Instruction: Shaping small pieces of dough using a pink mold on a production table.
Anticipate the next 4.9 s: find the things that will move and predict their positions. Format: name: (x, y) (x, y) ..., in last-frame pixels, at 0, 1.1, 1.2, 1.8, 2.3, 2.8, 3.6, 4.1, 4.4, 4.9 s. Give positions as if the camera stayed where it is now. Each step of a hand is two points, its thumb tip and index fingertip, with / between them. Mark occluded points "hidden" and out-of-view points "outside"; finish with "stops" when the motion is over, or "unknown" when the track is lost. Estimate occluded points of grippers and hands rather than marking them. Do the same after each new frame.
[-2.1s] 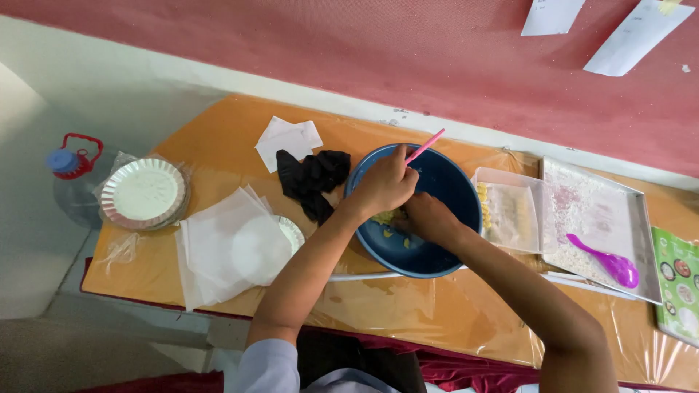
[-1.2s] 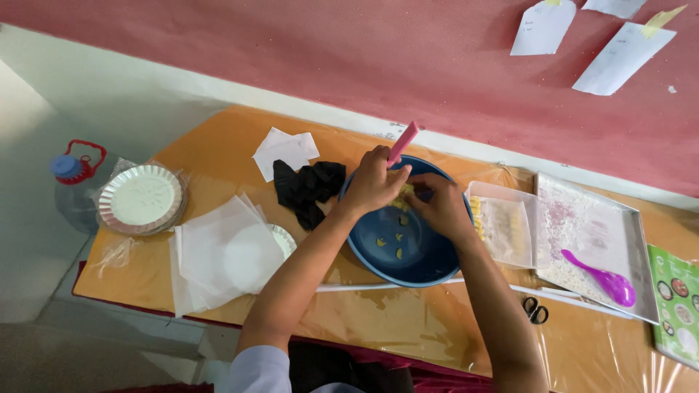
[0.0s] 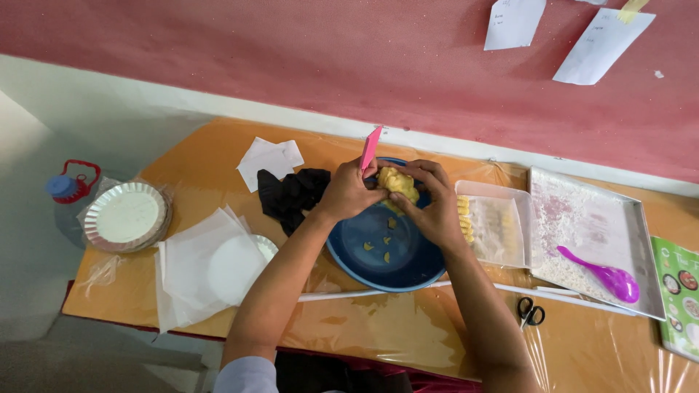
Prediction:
pink ridged mold: (369, 151) (388, 167) (391, 171) (380, 165) (373, 170) (375, 172) (382, 160) (388, 162) (392, 178) (390, 175)
large lump of yellow dough: (398, 187) (391, 201) (393, 204) (400, 203) (404, 196) (402, 199) (363, 234) stops
small piece of yellow dough: hidden hidden hidden hidden hidden (430, 194) (459, 178) (434, 176) (422, 186) (419, 188)
left hand: (384, 191)/(359, 181) (401, 202)/(381, 191) (401, 202)/(385, 190) (395, 202)/(368, 193) (398, 196)/(363, 198) (400, 198)/(367, 199) (383, 186)/(384, 156) (408, 194)/(379, 194) (417, 197)/(410, 177) (416, 197)/(391, 202)
right hand: (389, 195)/(400, 168) (403, 200)/(400, 192) (404, 202)/(403, 194) (432, 187)/(437, 180) (422, 204)/(428, 180) (423, 199)/(428, 188) (456, 180)/(463, 171) (438, 186)/(442, 174) (422, 199)/(426, 179) (414, 194)/(418, 182)

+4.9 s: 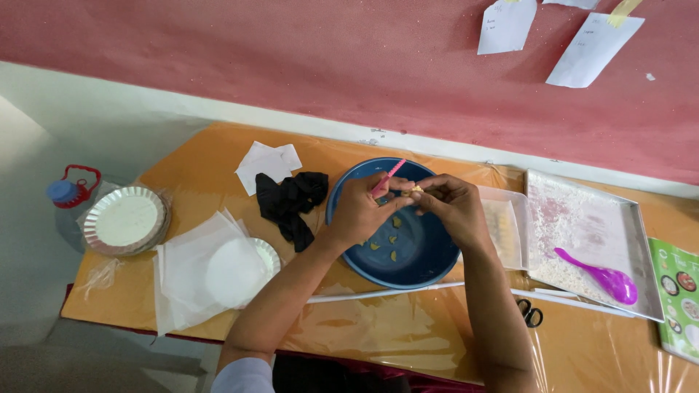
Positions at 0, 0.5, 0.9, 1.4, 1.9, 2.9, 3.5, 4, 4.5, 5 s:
pink ridged mold: (388, 178) (393, 165) (405, 176) (415, 185) (412, 186) (420, 191) (418, 198) (418, 192) (422, 196) (425, 201)
small piece of yellow dough: (416, 190) (427, 183) (447, 183) (420, 187) (410, 189) (420, 193) (419, 199) (422, 192) (420, 195) (421, 202)
left hand: (414, 199)/(389, 204) (395, 184)/(409, 179) (396, 196)/(409, 206) (407, 204)/(410, 222) (406, 210)/(407, 220) (409, 214)/(403, 230) (415, 215)/(403, 233) (413, 211)/(398, 229) (414, 218)/(404, 233) (414, 222)/(411, 241)
right hand: (412, 196)/(416, 185) (426, 190)/(443, 170) (448, 188)/(458, 181) (413, 193)/(423, 185) (415, 188)/(413, 181) (410, 197)/(418, 172) (412, 198)/(412, 187) (414, 192)/(420, 186) (419, 194)/(407, 219) (411, 208)/(411, 220)

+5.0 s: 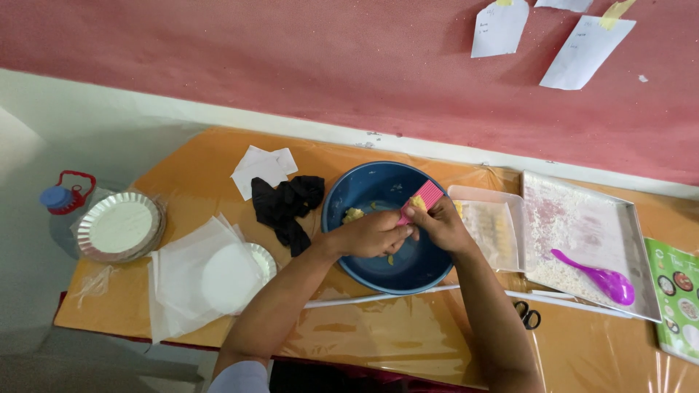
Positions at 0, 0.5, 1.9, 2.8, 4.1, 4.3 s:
pink ridged mold: (421, 202) (417, 200) (419, 201) (418, 203) (403, 210) (405, 210)
small piece of yellow dough: (417, 203) (413, 202) (413, 202) (414, 204) (404, 216) (407, 215)
left hand: (410, 224)/(408, 242) (408, 218)/(404, 236) (410, 224)/(408, 238) (414, 224)/(416, 225) (396, 208)/(382, 232) (398, 211)/(383, 233)
right hand: (408, 209)/(407, 221) (412, 205)/(403, 226) (403, 212)/(404, 226) (412, 203)/(424, 175) (417, 216)/(406, 206) (412, 217)/(406, 205)

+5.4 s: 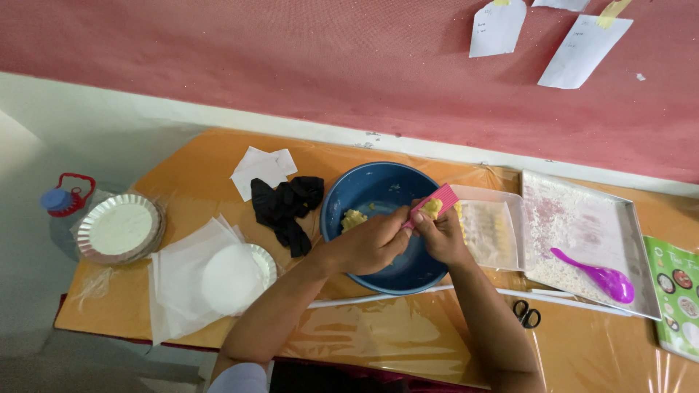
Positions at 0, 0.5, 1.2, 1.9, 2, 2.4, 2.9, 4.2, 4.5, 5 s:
left hand: (407, 229)/(422, 224) (407, 223)/(422, 223) (410, 221)/(425, 226) (406, 224)/(418, 229) (406, 223)/(420, 229) (407, 225)/(419, 231) (405, 227)/(416, 214) (417, 212)/(429, 217) (419, 213)/(432, 212) (417, 212)/(422, 224)
right hand: (416, 212)/(415, 225) (421, 208)/(414, 223) (426, 200)/(420, 220) (417, 206)/(416, 225) (417, 206)/(415, 225) (418, 206)/(415, 227) (415, 209)/(412, 225) (431, 207)/(422, 215) (441, 198)/(421, 220) (444, 196)/(438, 210)

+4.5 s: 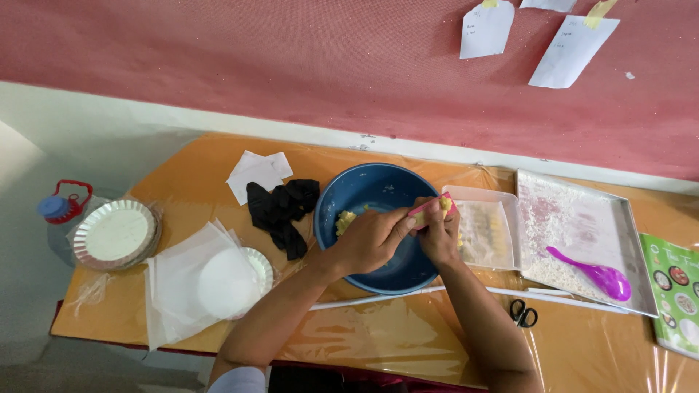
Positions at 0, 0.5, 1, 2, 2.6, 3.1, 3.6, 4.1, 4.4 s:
pink ridged mold: (429, 209) (430, 209) (421, 206) (414, 202) (396, 181) (400, 184) (424, 207) stops
small piece of yellow dough: (433, 211) (431, 211) (424, 205) (415, 203) (397, 182) (401, 185) (425, 208) (421, 209) (420, 211)
thin scrap of yellow dough: hidden hidden hidden (468, 175) (437, 193) (379, 263) stops
left hand: (413, 216)/(427, 215) (411, 214)/(417, 227) (405, 205)/(407, 227) (397, 204)/(392, 232) (378, 189)/(391, 211) (386, 200)/(397, 212) (408, 220)/(413, 238) (405, 220)/(407, 240) (404, 222)/(406, 240)
right hand: (435, 200)/(416, 222) (438, 198)/(433, 212) (434, 208)/(440, 188) (483, 175)/(482, 173) (443, 192)/(459, 191) (446, 190)/(447, 183) (416, 203)/(411, 221) (433, 203)/(425, 211) (435, 200)/(427, 212)

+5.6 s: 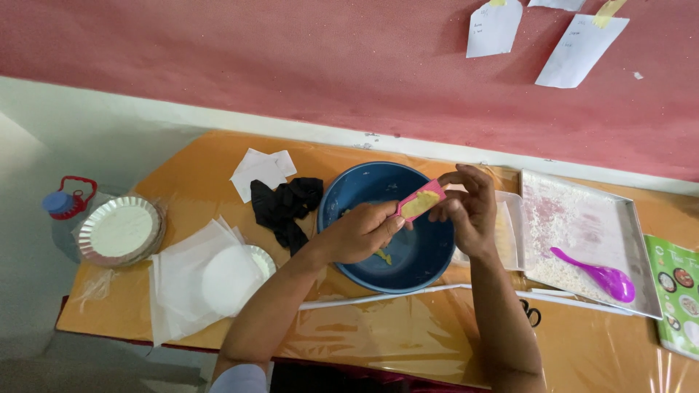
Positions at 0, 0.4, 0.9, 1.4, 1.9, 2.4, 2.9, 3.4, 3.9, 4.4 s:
pink ridged mold: (419, 202) (424, 211) (423, 214) (426, 213) (429, 215) (424, 210) (428, 215) (426, 205) stops
small piece of yellow dough: (421, 203) (423, 216) (423, 217) (425, 216) (427, 218) (424, 212) (429, 215) (430, 204) stops
left hand: (403, 214)/(400, 236) (408, 221)/(399, 244) (410, 221)/(397, 245) (411, 221)/(398, 244) (412, 223)/(399, 245) (403, 223)/(410, 224) (412, 220)/(399, 244) (407, 217)/(411, 233) stops
right hand: (454, 200)/(460, 166) (442, 197)/(426, 217) (440, 191)/(432, 221) (434, 201)/(431, 222) (428, 203)/(430, 224) (423, 199)/(423, 211) (419, 205)/(422, 223) (417, 203)/(419, 223) (412, 208)/(412, 225) (430, 197)/(412, 214)

